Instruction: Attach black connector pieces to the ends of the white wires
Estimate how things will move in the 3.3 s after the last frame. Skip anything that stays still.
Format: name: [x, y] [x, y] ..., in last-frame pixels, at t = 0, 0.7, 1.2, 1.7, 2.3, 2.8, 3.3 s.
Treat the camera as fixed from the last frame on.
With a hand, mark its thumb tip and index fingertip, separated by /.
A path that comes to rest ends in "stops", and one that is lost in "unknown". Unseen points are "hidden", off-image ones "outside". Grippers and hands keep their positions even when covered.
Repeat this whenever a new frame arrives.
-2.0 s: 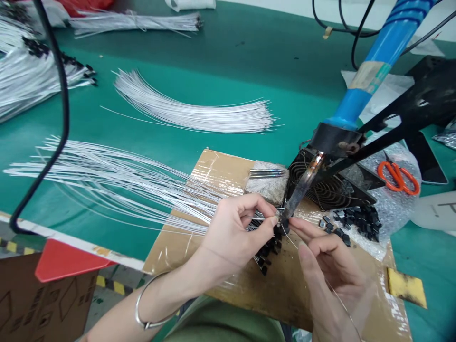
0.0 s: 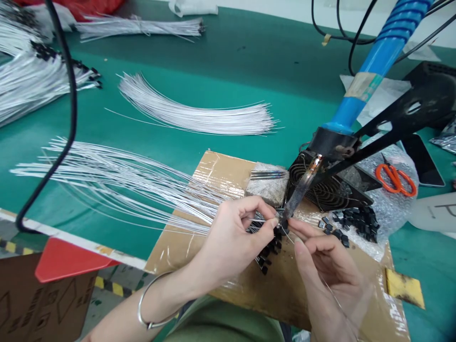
thin solder wire: [328, 287] [328, 288] [327, 288] [320, 287] stops

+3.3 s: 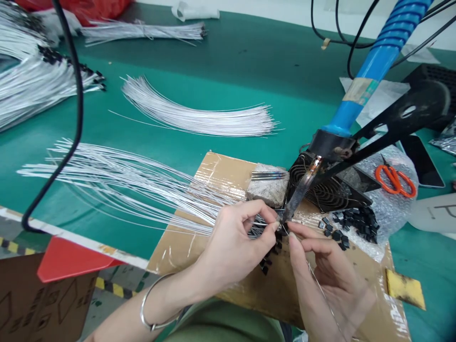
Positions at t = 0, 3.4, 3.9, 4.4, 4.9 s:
thin solder wire: [319, 288] hidden hidden hidden [308, 316]
pair of white wires: hidden hidden [170, 129] [165, 174] [180, 201]
left hand: [276, 224]/[276, 232] [237, 129]/[235, 129] [237, 136]/[229, 142] [205, 216]/[192, 222] [223, 233]/[212, 245]

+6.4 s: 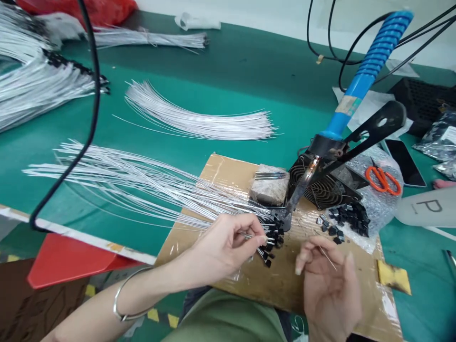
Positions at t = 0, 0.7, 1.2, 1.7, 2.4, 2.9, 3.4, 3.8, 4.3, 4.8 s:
thin solder wire: [327, 257] [306, 269] [309, 266] [309, 268] [311, 268] [314, 271] [314, 271] [315, 272] [308, 265] [310, 260]
pair of white wires: [178, 199] [185, 198] [184, 198] [186, 198] stops
left hand: [269, 240]/[259, 248] [271, 235]/[265, 250] [271, 237]/[264, 251] [272, 236]/[264, 246] [272, 239]/[263, 251] [274, 240]/[266, 249] [268, 236]/[264, 249] [270, 236]/[266, 246] [271, 235]/[270, 246] [272, 237]/[271, 250]
right hand: [340, 246]/[309, 245] [276, 243]/[274, 249] [283, 241]/[279, 239] [281, 242]/[274, 239] [280, 245]/[273, 246] [282, 244]/[274, 243] [284, 243]/[275, 243] [285, 239]/[275, 240] [282, 241]/[277, 239] [283, 243]/[278, 245]

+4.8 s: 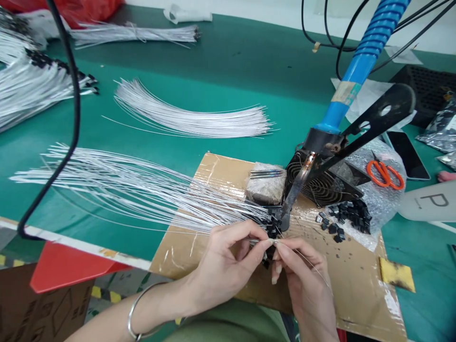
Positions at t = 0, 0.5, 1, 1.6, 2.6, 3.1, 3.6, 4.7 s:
thin solder wire: [308, 263] [310, 268] [341, 283] [372, 299] [372, 291] [321, 273] [320, 274] [315, 270]
pair of white wires: [178, 204] [179, 204] [177, 200] [178, 201] [178, 201] [183, 202] [184, 203] [187, 199]
small black connector: hidden hidden hidden hidden [324, 249] [277, 239] [278, 239] [277, 220]
left hand: [268, 239]/[268, 253] [267, 238]/[264, 250] [268, 232]/[263, 238] [267, 233]/[266, 237] [268, 229]/[265, 238] [276, 239]/[270, 245] [278, 240]/[271, 246] [276, 217]/[273, 225]
right hand: [279, 245]/[275, 248] [281, 244]/[275, 244] [317, 248]/[301, 240] [328, 241]/[331, 245] [325, 245]/[329, 245] [282, 236]/[279, 237] [282, 240]/[278, 239] [292, 236]/[293, 252]

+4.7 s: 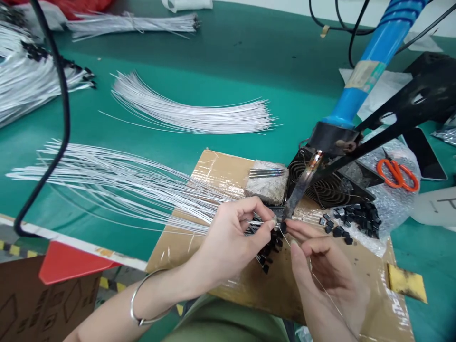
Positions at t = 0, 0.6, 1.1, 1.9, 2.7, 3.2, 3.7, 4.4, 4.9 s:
right hand: [293, 241]/[295, 259] [297, 235]/[298, 253] [298, 235]/[300, 254] [296, 236]/[298, 254] [292, 238]/[295, 255] [292, 239]/[294, 254] [292, 237]/[294, 251] [291, 237]/[294, 248] [288, 239]/[290, 247]

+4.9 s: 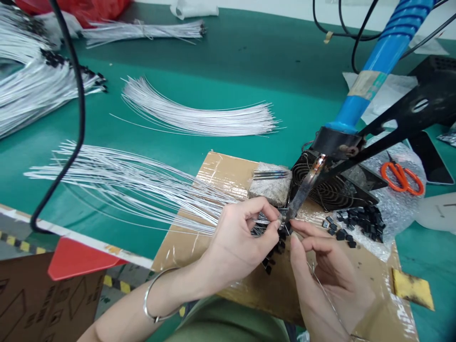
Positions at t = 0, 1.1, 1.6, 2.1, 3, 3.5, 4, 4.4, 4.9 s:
thin solder wire: [322, 288] hidden [321, 290] hidden hidden hidden [395, 263] [390, 263] [389, 264]
pair of white wires: [187, 201] [187, 202] [188, 202] [188, 201] [178, 201] hidden hidden hidden hidden
left hand: [279, 224]/[278, 229] [279, 224]/[278, 230] [279, 224]/[278, 230] [280, 224]/[279, 231] [244, 212]/[252, 213] [231, 136]/[232, 138] [232, 135]/[233, 136] [237, 132]/[235, 137] [239, 132]/[234, 137]

